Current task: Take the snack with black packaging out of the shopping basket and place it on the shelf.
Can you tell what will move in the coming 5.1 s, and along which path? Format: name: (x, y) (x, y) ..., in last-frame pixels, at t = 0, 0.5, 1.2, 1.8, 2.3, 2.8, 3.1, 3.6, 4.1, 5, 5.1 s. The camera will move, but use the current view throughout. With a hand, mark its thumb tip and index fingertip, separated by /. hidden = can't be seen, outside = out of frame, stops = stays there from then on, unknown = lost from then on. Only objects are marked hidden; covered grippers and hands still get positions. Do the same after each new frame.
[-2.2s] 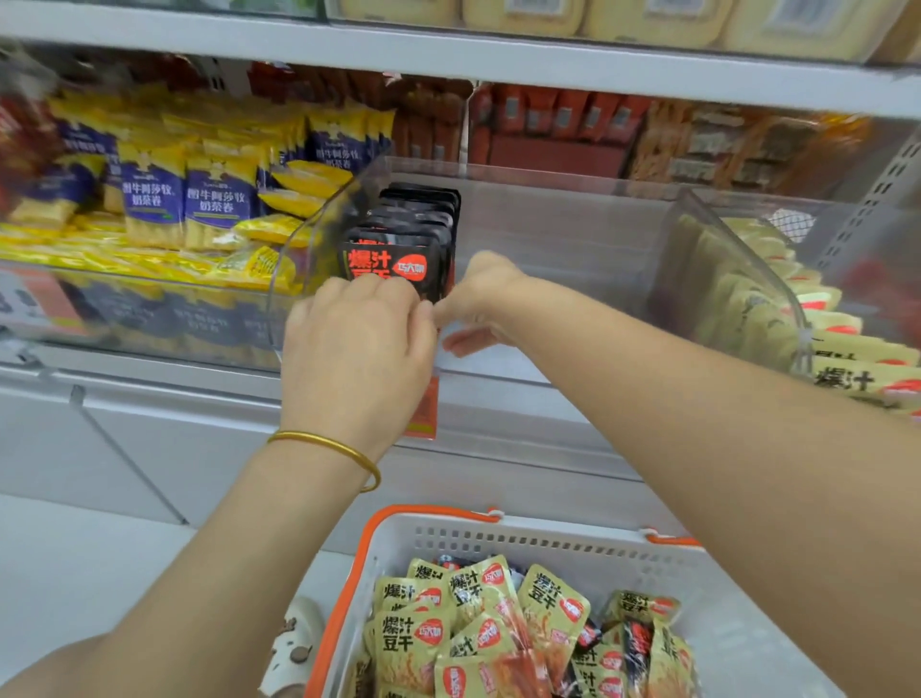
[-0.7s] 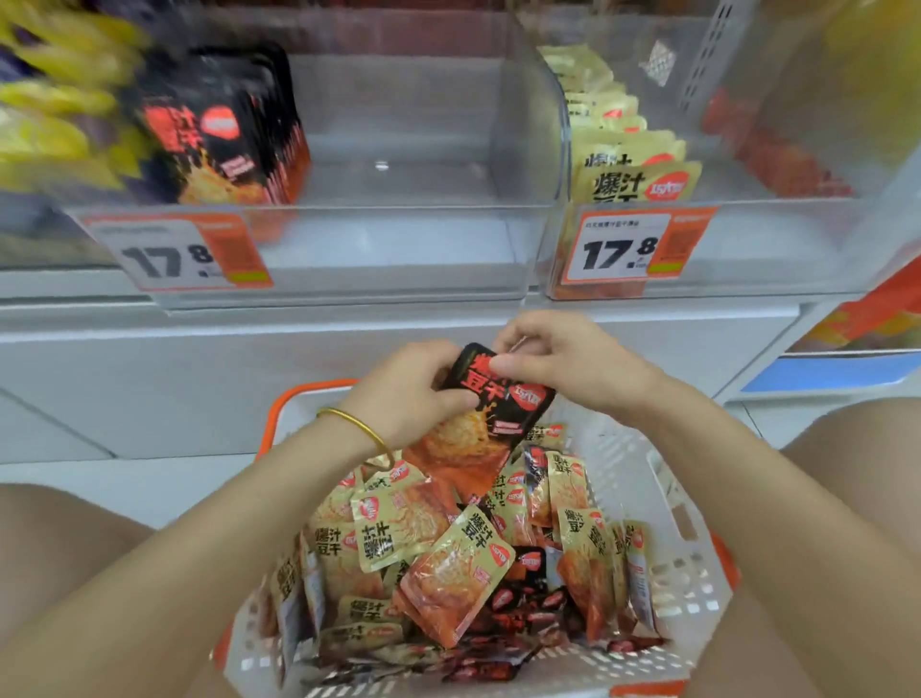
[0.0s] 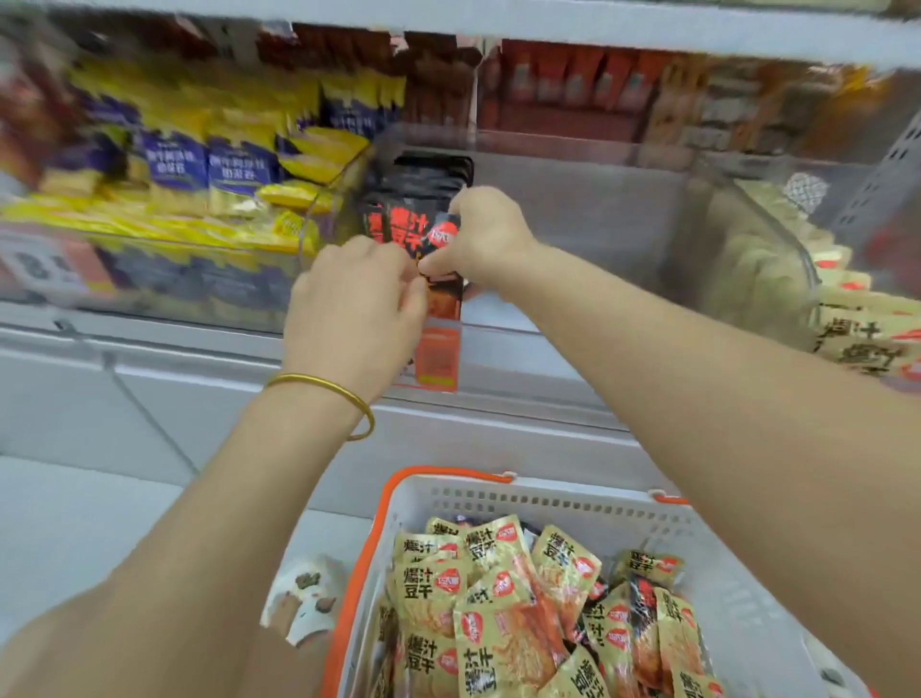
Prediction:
black snack packet: (424, 252) (410, 246) (403, 263) (403, 263) (403, 263) hidden hidden hidden hidden hidden hidden
black snack packet: hidden hidden hidden (631, 607) (631, 449) (413, 256) (403, 251) (405, 264) (444, 296) stops
left hand: (412, 271)/(404, 278) (411, 267)/(406, 277) (580, 582)/(573, 592) (591, 563)/(580, 521) (589, 370)/(584, 351) (431, 278)/(410, 317) (430, 278)/(412, 307) (476, 315)/(456, 343) (572, 568)/(555, 568) (613, 529)/(592, 495) (613, 507)/(607, 468)
right hand: (417, 266)/(443, 243) (411, 270)/(456, 242) (622, 650)/(620, 656) (633, 562)/(646, 560) (640, 470)/(625, 436) (427, 308)/(444, 288) (432, 298)/(442, 287) (518, 274)/(562, 235) (632, 640)/(626, 648) (661, 559)/(683, 544) (651, 543)/(640, 515)

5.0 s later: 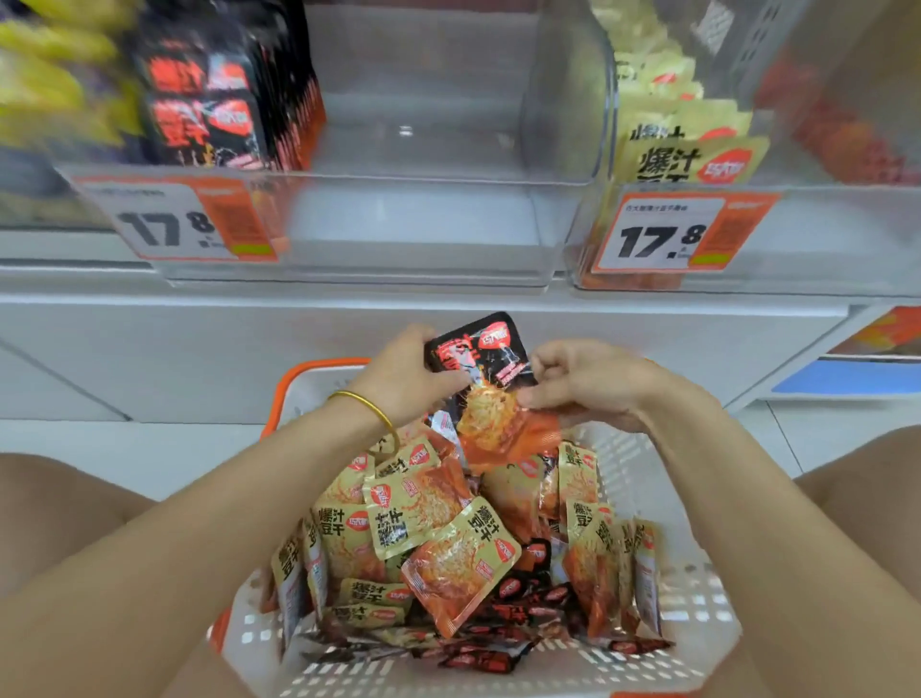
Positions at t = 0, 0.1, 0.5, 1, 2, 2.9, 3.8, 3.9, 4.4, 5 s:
black snack packet: (492, 391) (478, 376) (247, 8) (186, 104) (232, 147) (232, 147) hidden hidden hidden hidden
black snack packet: hidden hidden (479, 479) (479, 479) (479, 479) (461, 376) (258, 91) (233, 87) (212, 116) (210, 114)
left hand: (472, 382)/(457, 356) (460, 358)/(452, 323) (126, 41)/(132, 18) (139, 133)/(176, 143) (444, 411)/(438, 425) (478, 363)/(469, 385) (91, 83)/(123, 44) (103, 108)/(145, 82) (125, 121)/(168, 132) (158, 112)/(147, 170)
right hand: (518, 403)/(533, 385) (487, 383)/(481, 360) (253, 53)/(238, 4) (225, 173)/(240, 143) (497, 440)/(492, 445) (463, 424)/(479, 414) (241, 104)/(271, 74) (225, 128)/(245, 85) (221, 174)/(240, 142) (227, 168)/(249, 140)

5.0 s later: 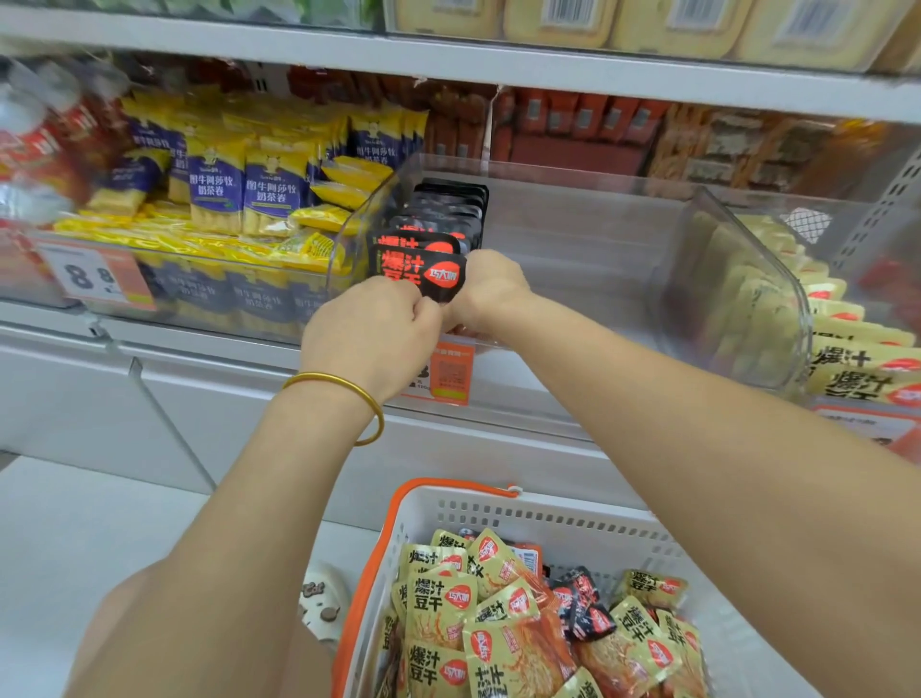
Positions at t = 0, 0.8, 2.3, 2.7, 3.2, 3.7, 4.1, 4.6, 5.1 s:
black snack packet: (423, 276) (415, 282) (405, 283) (405, 283) hidden hidden hidden hidden hidden
black snack packet: (580, 604) (580, 604) (601, 563) (546, 381) (433, 301) (416, 282) (437, 291) (415, 298) (415, 298)
left hand: (421, 289)/(405, 332) (439, 288)/(408, 339) (619, 546)/(615, 522) (524, 333)/(528, 326) (373, 315)/(401, 316) (372, 313)/(401, 313) (422, 323)/(441, 319) (547, 531)/(547, 537) (549, 531)/(550, 539)
right hand: (429, 319)/(446, 297) (451, 327)/(459, 311) (635, 525)/(644, 533) (593, 391)/(587, 377) (432, 339)/(453, 317) (408, 319)/(444, 305) (483, 307)/(517, 273) (594, 605)/(590, 601) (593, 580)/(607, 590)

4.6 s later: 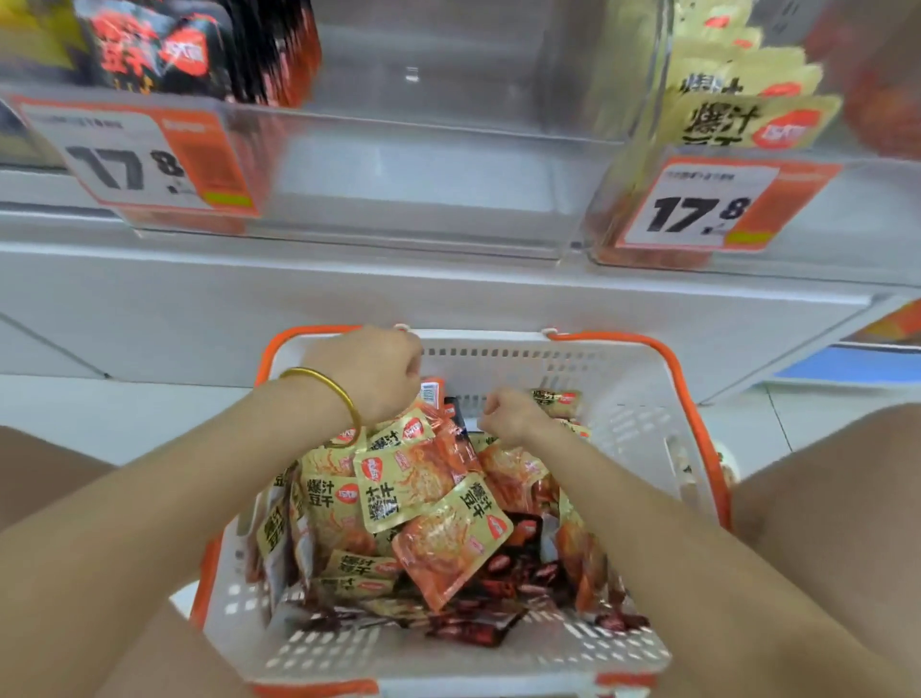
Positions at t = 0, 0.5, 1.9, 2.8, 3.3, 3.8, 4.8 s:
black snack packet: hidden (477, 408) (161, 55) (128, 55) (128, 55) (128, 55) hidden
black snack packet: hidden hidden hidden hidden (520, 522) (479, 402) (128, 42)
left hand: (408, 359)/(414, 366) (417, 360)/(424, 369) (42, 44)/(100, 37) (444, 373)/(450, 384) (461, 406)/(462, 418) (490, 362)/(479, 333) (2, 2)/outside
right hand: (487, 423)/(487, 420) (486, 402)/(496, 408) (158, 60)/(203, 69) (532, 411)/(532, 415) (532, 491)/(532, 492) (521, 361)/(526, 350) (135, 30)/(194, 61)

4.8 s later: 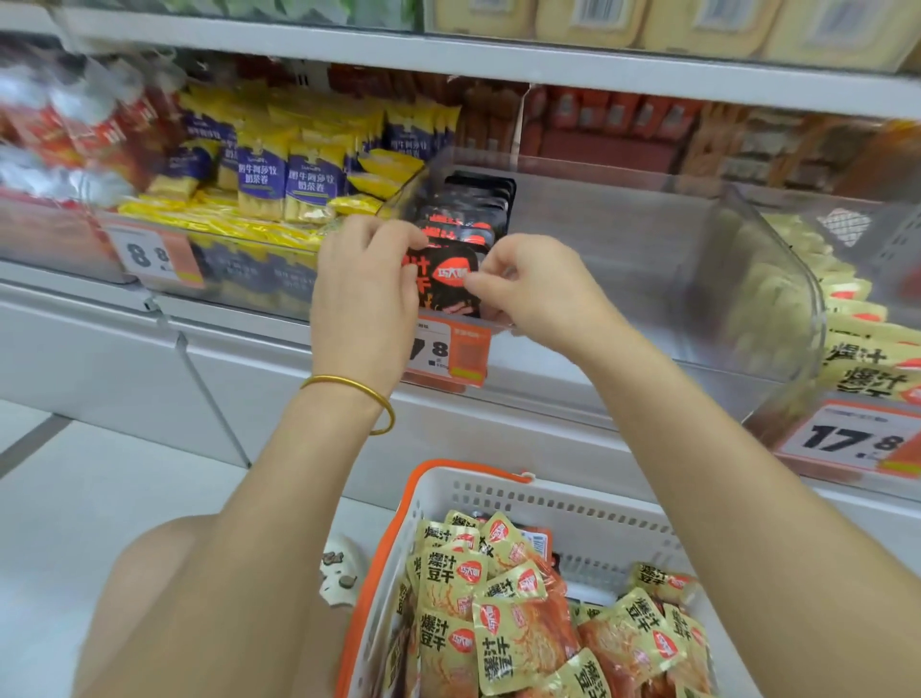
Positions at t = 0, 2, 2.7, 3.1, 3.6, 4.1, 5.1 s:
black snack packet: (448, 282) hidden (409, 280) (409, 280) hidden hidden hidden
black snack packet: hidden hidden (633, 576) (586, 399) (455, 238) (435, 289) (448, 288)
left hand: (399, 264)/(414, 238) (628, 593)/(637, 589) (617, 522)/(619, 516) (586, 348)/(573, 309) (380, 271)/(391, 230) (380, 251)/(394, 236) (405, 278)/(425, 230)
right hand: (458, 279)/(482, 295) outside (654, 541)/(643, 532) (591, 411)/(595, 395) (461, 256)/(477, 234) (439, 285)/(476, 306) (461, 290)/(486, 298)

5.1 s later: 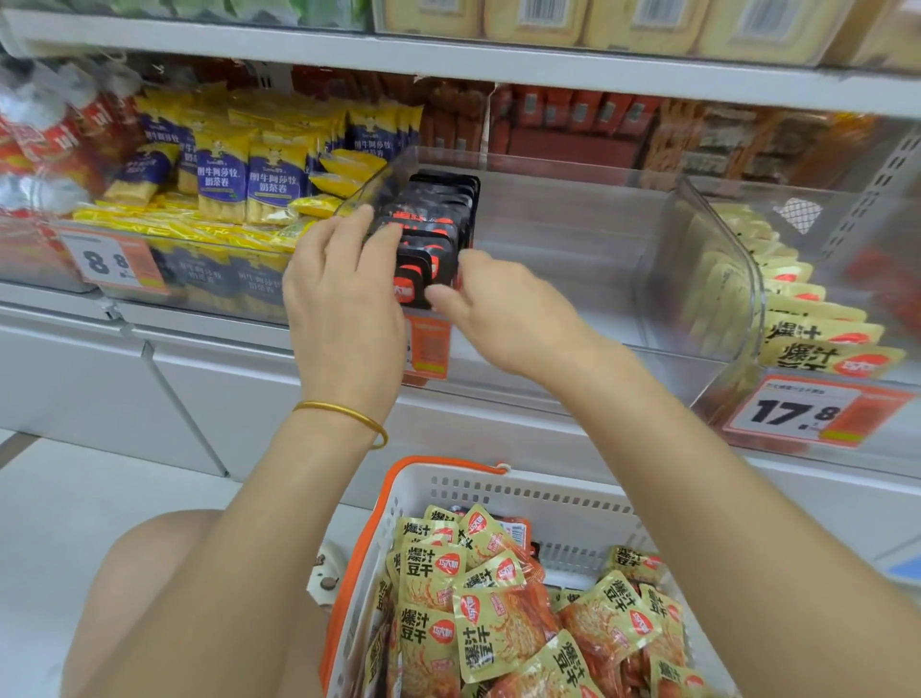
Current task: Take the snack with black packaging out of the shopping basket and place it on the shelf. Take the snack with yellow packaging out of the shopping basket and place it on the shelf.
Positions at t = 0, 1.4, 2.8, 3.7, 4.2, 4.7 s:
black snack packet: (410, 284) (388, 288) hidden hidden hidden hidden
black snack packet: hidden (580, 542) (386, 278) (425, 273) (377, 267) (377, 267)
left hand: (366, 275)/(384, 227) (596, 506)/(587, 494) (335, 248)/(334, 239) (414, 272)/(412, 224) (642, 441)/(652, 434) (595, 550)/(602, 550)
right hand: (423, 285)/(449, 292) (633, 524)/(629, 513) (415, 281)/(448, 288) (438, 297)/(431, 318) (687, 459)/(647, 454) (668, 622)/(670, 598)

